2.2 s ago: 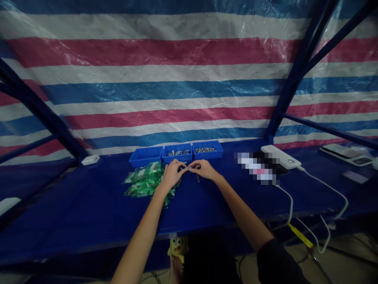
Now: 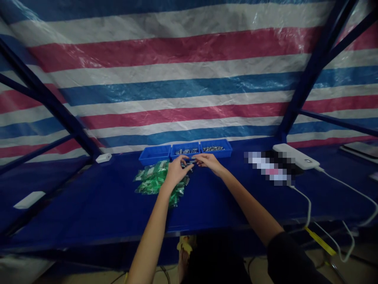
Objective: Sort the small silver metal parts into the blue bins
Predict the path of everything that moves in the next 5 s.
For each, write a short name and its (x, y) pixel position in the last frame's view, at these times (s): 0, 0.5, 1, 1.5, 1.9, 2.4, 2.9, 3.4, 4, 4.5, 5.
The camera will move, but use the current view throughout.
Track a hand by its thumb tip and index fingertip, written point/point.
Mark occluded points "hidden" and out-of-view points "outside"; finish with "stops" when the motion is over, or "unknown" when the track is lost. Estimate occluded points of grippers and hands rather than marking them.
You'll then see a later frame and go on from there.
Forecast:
small silver metal part: hidden hidden (190, 173) (192, 162) (194, 157) (196, 158) hidden hidden hidden hidden hidden
left hand: (194, 165)/(190, 160) (192, 180)/(191, 179) (190, 173)/(186, 170) (189, 161)/(189, 163) (192, 159)/(193, 166) (191, 166)/(188, 165) (195, 173)/(193, 173) (192, 161)/(191, 161) (189, 174)/(184, 173) (190, 176)/(190, 173) (191, 158)/(191, 155)
right hand: (195, 156)/(193, 158) (196, 153)/(192, 150) (194, 175)/(192, 171) (194, 164)/(193, 162) (194, 157)/(193, 157) (197, 154)/(196, 156) (199, 153)/(197, 151) (193, 160)/(192, 160) (196, 157)/(194, 159) (198, 151)/(197, 145) (191, 162)/(189, 160)

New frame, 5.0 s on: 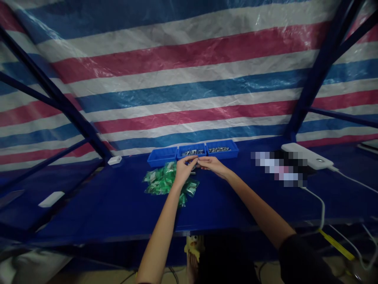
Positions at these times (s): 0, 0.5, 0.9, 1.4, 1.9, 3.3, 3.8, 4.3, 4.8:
small silver metal part: hidden hidden hidden (196, 156) (204, 157) hidden hidden hidden hidden
left hand: (197, 159)/(197, 156) (196, 172)/(194, 170) (197, 169)/(196, 169) (196, 156)/(196, 155) (192, 169)/(189, 167) (200, 160)/(198, 161) (194, 169)/(194, 167) (198, 165)/(198, 163) (197, 158)/(196, 155)
right hand: (198, 162)/(195, 160) (201, 155)/(203, 159) (202, 151)/(200, 149) (197, 157)/(195, 160) (205, 155)/(205, 156) (200, 154)/(198, 158) (205, 150)/(203, 150) (197, 162)/(196, 162) (195, 166)/(193, 166)

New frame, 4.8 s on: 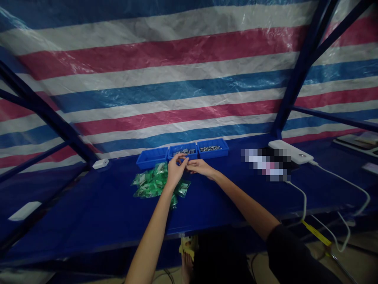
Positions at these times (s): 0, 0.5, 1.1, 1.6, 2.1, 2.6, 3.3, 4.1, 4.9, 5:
small silver metal part: (187, 162) (196, 155) hidden hidden hidden hidden hidden hidden hidden hidden
small silver metal part: hidden hidden hidden hidden hidden hidden hidden (187, 161) (196, 159) (195, 158)
left hand: (188, 158)/(186, 155) (194, 170)/(194, 166) (196, 171)/(197, 166) (188, 158)/(184, 155) (187, 159)/(184, 157) (186, 171)/(187, 167) (191, 175)/(191, 170) (187, 160)/(183, 154) (197, 176)/(194, 175) (197, 175)/(195, 174)
right hand: (185, 167)/(184, 167) (196, 152)/(195, 154) (193, 154)/(189, 152) (190, 160)/(188, 158) (189, 160)/(188, 159) (193, 156)/(194, 159) (193, 155)/(190, 151) (188, 164)/(186, 159) (195, 156)/(196, 159) (194, 154)/(194, 155)

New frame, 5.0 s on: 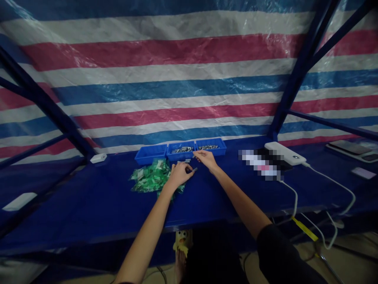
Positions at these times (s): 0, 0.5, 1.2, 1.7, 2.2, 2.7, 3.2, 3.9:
small silver metal part: (195, 169) (189, 156) (186, 158) (193, 155) hidden hidden hidden hidden
left hand: (194, 172)/(193, 172) (186, 157)/(185, 157) (184, 155)/(184, 156) (180, 166)/(182, 163) (188, 165)/(187, 163) (186, 159)/(184, 154) (186, 157)/(186, 156) (187, 167)/(187, 162)
right hand: (193, 152)/(192, 152) (190, 154)/(188, 158) (188, 156)/(186, 156) (196, 153)/(193, 154) (192, 152)/(189, 149) (187, 162)/(185, 158) (187, 160)/(185, 157) (193, 154)/(191, 150)

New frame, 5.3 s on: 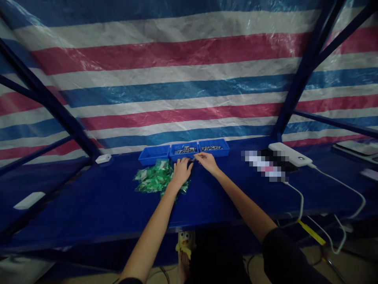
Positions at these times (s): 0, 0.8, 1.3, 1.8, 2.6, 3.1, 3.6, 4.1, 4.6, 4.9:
small green plastic packet: hidden hidden hidden hidden hidden (172, 163) (187, 153) (176, 149) (158, 154) (159, 154)
left hand: (193, 163)/(192, 160) (190, 165)/(190, 164) (190, 157)/(190, 158) (187, 157)/(186, 156) (166, 166)/(161, 159) (173, 162)/(172, 161) (187, 156)/(185, 151) (173, 149)/(171, 147) (160, 155)/(158, 153) (160, 154)/(158, 148)
right hand: (195, 156)/(194, 157) (191, 163)/(189, 162) (190, 160)/(188, 156) (187, 167)/(189, 164) (191, 155)/(190, 149) (193, 158)/(190, 155) (189, 158)/(190, 155) (191, 157)/(191, 151) (185, 172)/(183, 169) (182, 177)/(186, 167)

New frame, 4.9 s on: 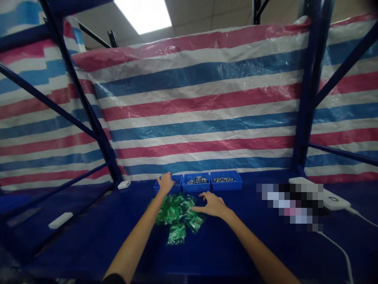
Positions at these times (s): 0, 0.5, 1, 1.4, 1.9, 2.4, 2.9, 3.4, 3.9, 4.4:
small green plastic packet: (195, 222) (195, 222) (194, 212) (192, 196) (189, 196) (189, 204) (173, 174) (172, 179) (172, 184) (172, 184)
small green plastic packet: hidden hidden hidden hidden hidden hidden (189, 208) (189, 208) (191, 208) (187, 200)
left hand: (175, 182)/(174, 176) (186, 231)/(191, 222) (187, 218)/(197, 210) (187, 198)/(189, 197) (187, 201)/(188, 201) (184, 206)/(187, 205) (172, 175)/(172, 179) (178, 177)/(177, 173) (195, 209)/(192, 206) (189, 201)/(188, 200)
right hand: (194, 209)/(199, 198) (198, 221)/(198, 211) (197, 207)/(198, 206) (196, 192)/(198, 194) (194, 200)/(195, 195) (196, 202)/(197, 203) (197, 198)/(197, 197) (194, 205)/(194, 197) (193, 212)/(197, 206) (192, 202)/(193, 200)

